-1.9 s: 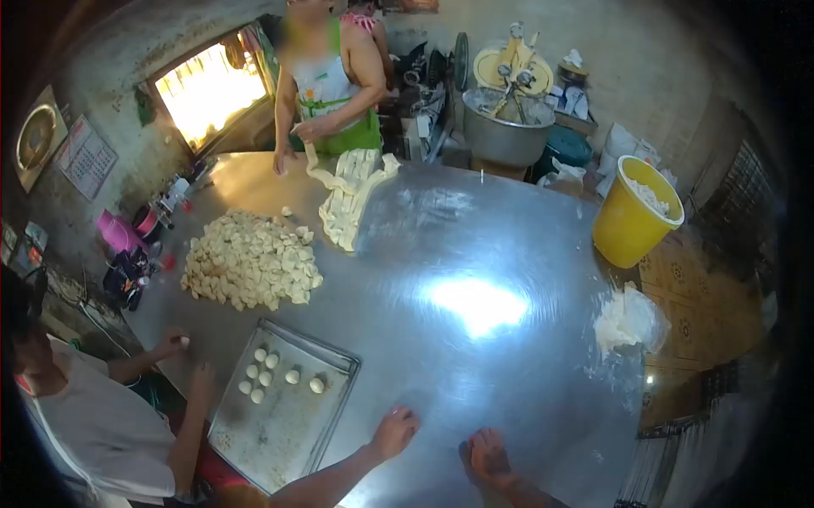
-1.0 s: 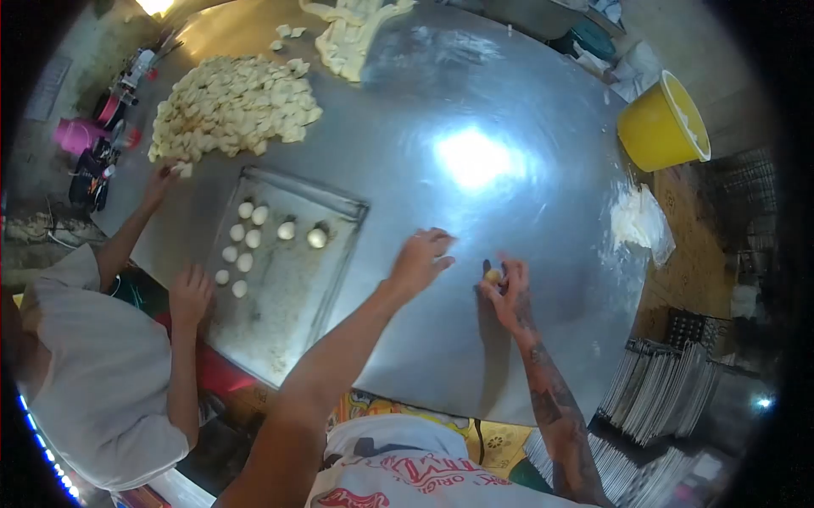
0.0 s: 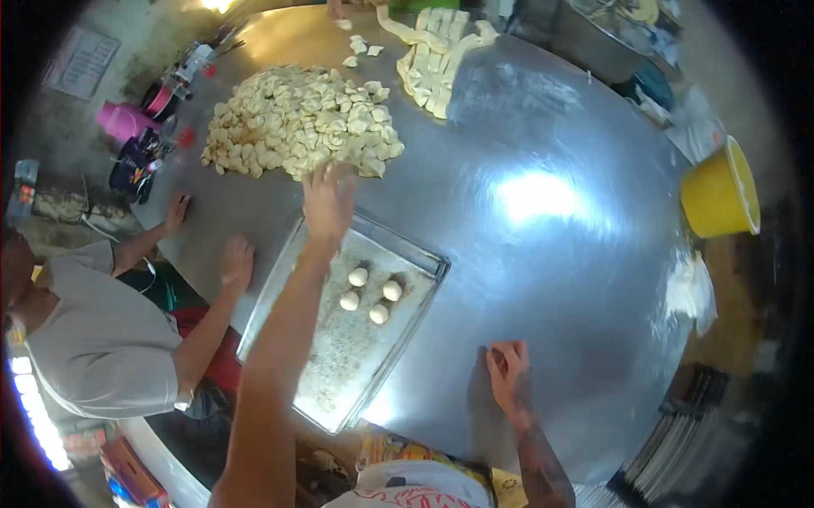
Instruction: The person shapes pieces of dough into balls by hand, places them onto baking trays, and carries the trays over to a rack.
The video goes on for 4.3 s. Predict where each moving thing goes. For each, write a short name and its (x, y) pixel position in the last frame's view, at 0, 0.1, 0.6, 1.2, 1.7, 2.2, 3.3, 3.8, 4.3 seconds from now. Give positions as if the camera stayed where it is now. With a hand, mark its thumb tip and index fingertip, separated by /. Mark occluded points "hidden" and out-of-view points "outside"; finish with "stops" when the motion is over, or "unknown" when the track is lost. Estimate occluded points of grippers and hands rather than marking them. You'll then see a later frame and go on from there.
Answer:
dough ball: hidden hidden (435, 258) hidden hidden hidden hidden hidden (544, 318)
left hand: (349, 187)/(347, 166) (344, 164)/(348, 143) (437, 260)/(433, 249) (467, 442)/(466, 416) (447, 379)/(451, 369) (450, 382)/(456, 379) (491, 339)/(493, 336) (510, 295)/(507, 294) (544, 306)/(548, 300)
right hand: (489, 357)/(493, 347) (508, 357)/(508, 350) (473, 318)/(478, 289) (479, 428)/(480, 416) (539, 423)/(547, 417) (527, 423)/(528, 420) (561, 363)/(564, 364) (545, 345)/(547, 339) (549, 329)/(552, 315)

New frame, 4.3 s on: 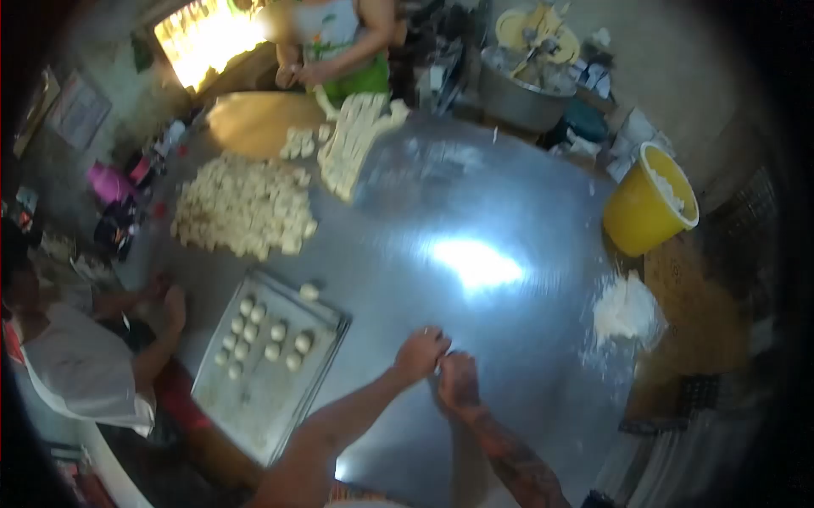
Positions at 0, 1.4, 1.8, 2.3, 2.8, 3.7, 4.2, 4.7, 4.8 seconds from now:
dough ball: (439, 343) hidden hidden (267, 368) stops
dough ball: (445, 362) (286, 377) stops
dough ball: (309, 292) (309, 287) (416, 375) outside hidden hidden hidden hidden hidden
left hand: (439, 350)/(441, 345) (272, 310)/(269, 301) (270, 238)/(264, 233) (342, 469)/(356, 457) (283, 486)/(291, 479) (339, 475)/(341, 469) (328, 462)/(334, 451) (352, 424)/(357, 422) (360, 412)/(364, 409)
right hand: (445, 370)/(445, 357) (308, 287)/(307, 281) (401, 368)/(408, 369) outside unknown

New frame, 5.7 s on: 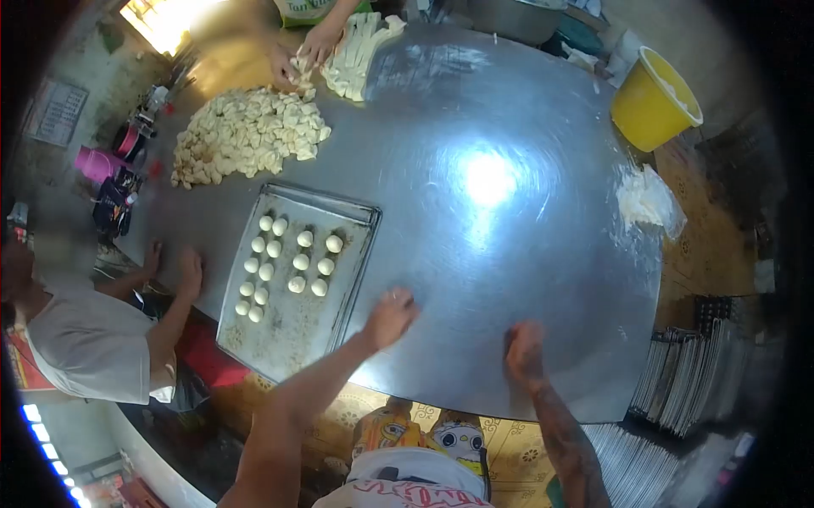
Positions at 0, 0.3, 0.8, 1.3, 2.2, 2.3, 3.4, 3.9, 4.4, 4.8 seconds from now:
dough ball: (296, 284) (296, 284) (296, 284) (296, 284) (289, 280) (297, 298) hidden hidden hidden (439, 254)
dough ball: hidden hidden hidden (476, 288) (309, 316) stops
dough ball: hidden hidden hidden (442, 291) hidden hidden (287, 308) stops
left hand: (418, 305)/(418, 303) (431, 289)/(433, 289) (454, 247)/(458, 244) (435, 301)/(436, 288) (291, 288)/(289, 275) (308, 301)/(304, 293) (420, 311)/(424, 313) (419, 246)/(423, 248) (445, 223)/(449, 222) (443, 261)/(445, 251)
right hand: (514, 327)/(513, 325) (511, 300)/(509, 297) (490, 254)/(489, 248) (464, 295)/(468, 274) (393, 367)/(394, 355) (435, 358)/(435, 349) (534, 339)/(537, 331) (528, 338)/(530, 327) (519, 337)/(522, 325) (521, 333)/(522, 326)

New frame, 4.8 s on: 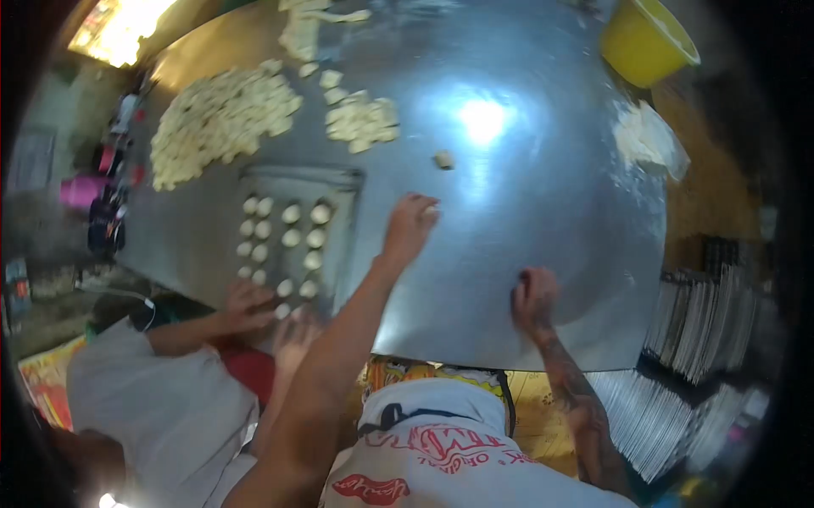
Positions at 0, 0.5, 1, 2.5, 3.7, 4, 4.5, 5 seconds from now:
metal baking tray: (293, 249) (293, 249) (293, 249) (293, 249) (293, 249) (293, 249) (293, 262) (391, 317)
dough ball: (429, 210) (284, 266) stops
dough ball: (443, 160) (443, 160) (443, 160) (509, 234) (420, 289) (301, 335) (625, 378) (625, 378)
dough ball: hidden hidden hidden hidden (357, 302) (275, 330) (616, 377) (616, 377)
left hand: (433, 217)/(434, 206) (286, 273)/(281, 259) (343, 190)/(331, 176) (416, 230)/(421, 232) (358, 314)/(356, 296) (277, 336)/(271, 324) (235, 328)/(230, 322) (357, 423)/(345, 393)
right hand: (523, 283)/(524, 276) (504, 301)/(503, 295) (454, 180)/(457, 161) (502, 258)/(505, 253) (402, 295)/(399, 287) (300, 349)/(293, 342) (325, 366)/(334, 358) (472, 388)/(470, 393)

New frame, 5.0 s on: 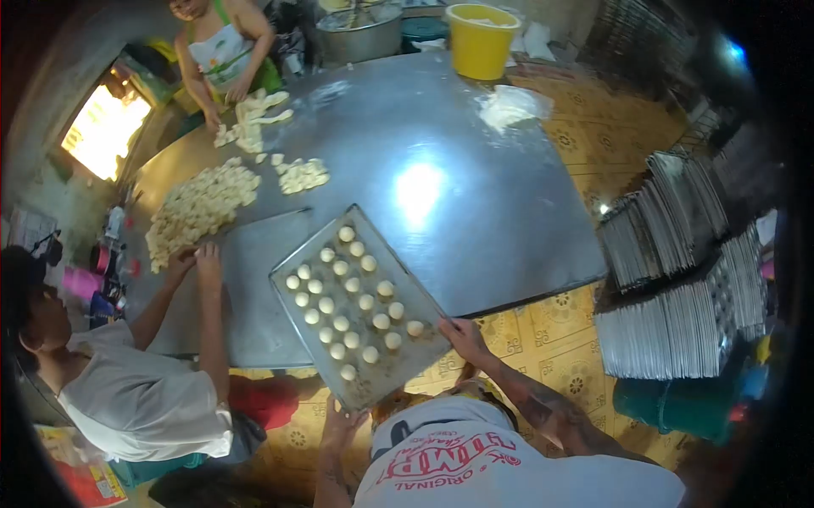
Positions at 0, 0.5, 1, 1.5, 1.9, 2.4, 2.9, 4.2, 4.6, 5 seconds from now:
metal baking tray: (360, 306) (537, 261) (566, 234) stops
dough ball: hidden hidden hidden (282, 173) hidden hidden hidden (366, 192) (281, 236) (268, 239)
dough ball: hidden hidden hidden (312, 163) hidden hidden hidden (404, 187) (309, 230) (285, 234)
left hand: (360, 414)/(341, 387) (509, 362)/(505, 343) (363, 258)/(364, 253) (287, 170)/(285, 170) (336, 289)/(335, 285) (366, 291)/(367, 283) (364, 244)/(365, 242) (366, 182)/(366, 178) (284, 235)/(281, 229) (276, 223)/(269, 213)
right hand: (440, 321)/(447, 335) (555, 318)/(556, 317) (538, 264)/(542, 258) (316, 167)/(311, 162) (432, 244)/(439, 245) (445, 278)/(444, 273) (441, 216)/(440, 216) (403, 178)/(403, 167) (311, 230)/(307, 225) (306, 238)/(299, 214)

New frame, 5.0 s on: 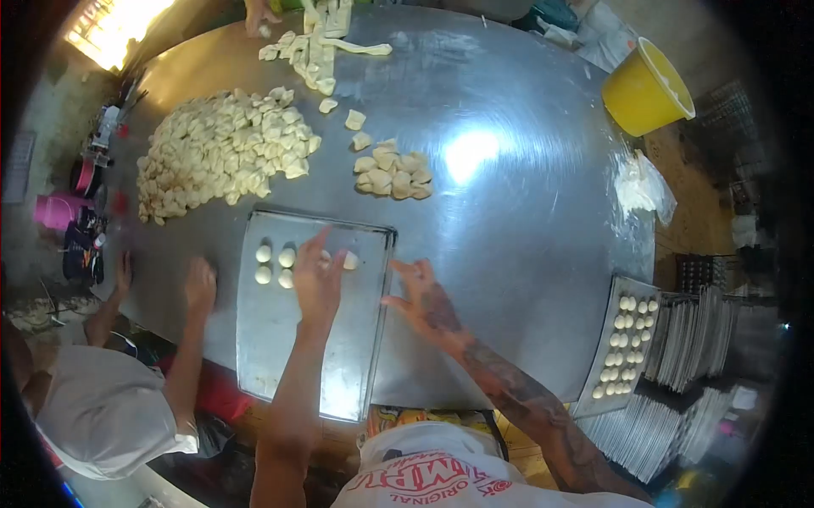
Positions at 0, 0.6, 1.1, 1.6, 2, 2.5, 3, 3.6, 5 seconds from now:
dough ball: hidden (407, 350) (427, 324) (445, 298) (458, 278) (470, 257) (482, 234) (316, 283) (331, 294)
dough ball: hidden (439, 222) hidden hidden hidden hidden (526, 258) (342, 282) (353, 293)
left hand: (343, 251)/(335, 231) (416, 338)/(411, 339) (435, 340)/(443, 324) (453, 334)/(455, 337) (469, 283)/(473, 284) (479, 248)/(486, 247) (496, 231)/(498, 218) (320, 293)/(311, 276) (427, 354)/(430, 347)
right hand: (389, 296)/(389, 259) (448, 230)/(447, 226) (522, 360)/(524, 352) (531, 341)/(532, 333) (536, 291)/(537, 289) (519, 273)/(518, 267) (526, 249)/(537, 230) (341, 299)/(339, 285) (523, 364)/(523, 356)

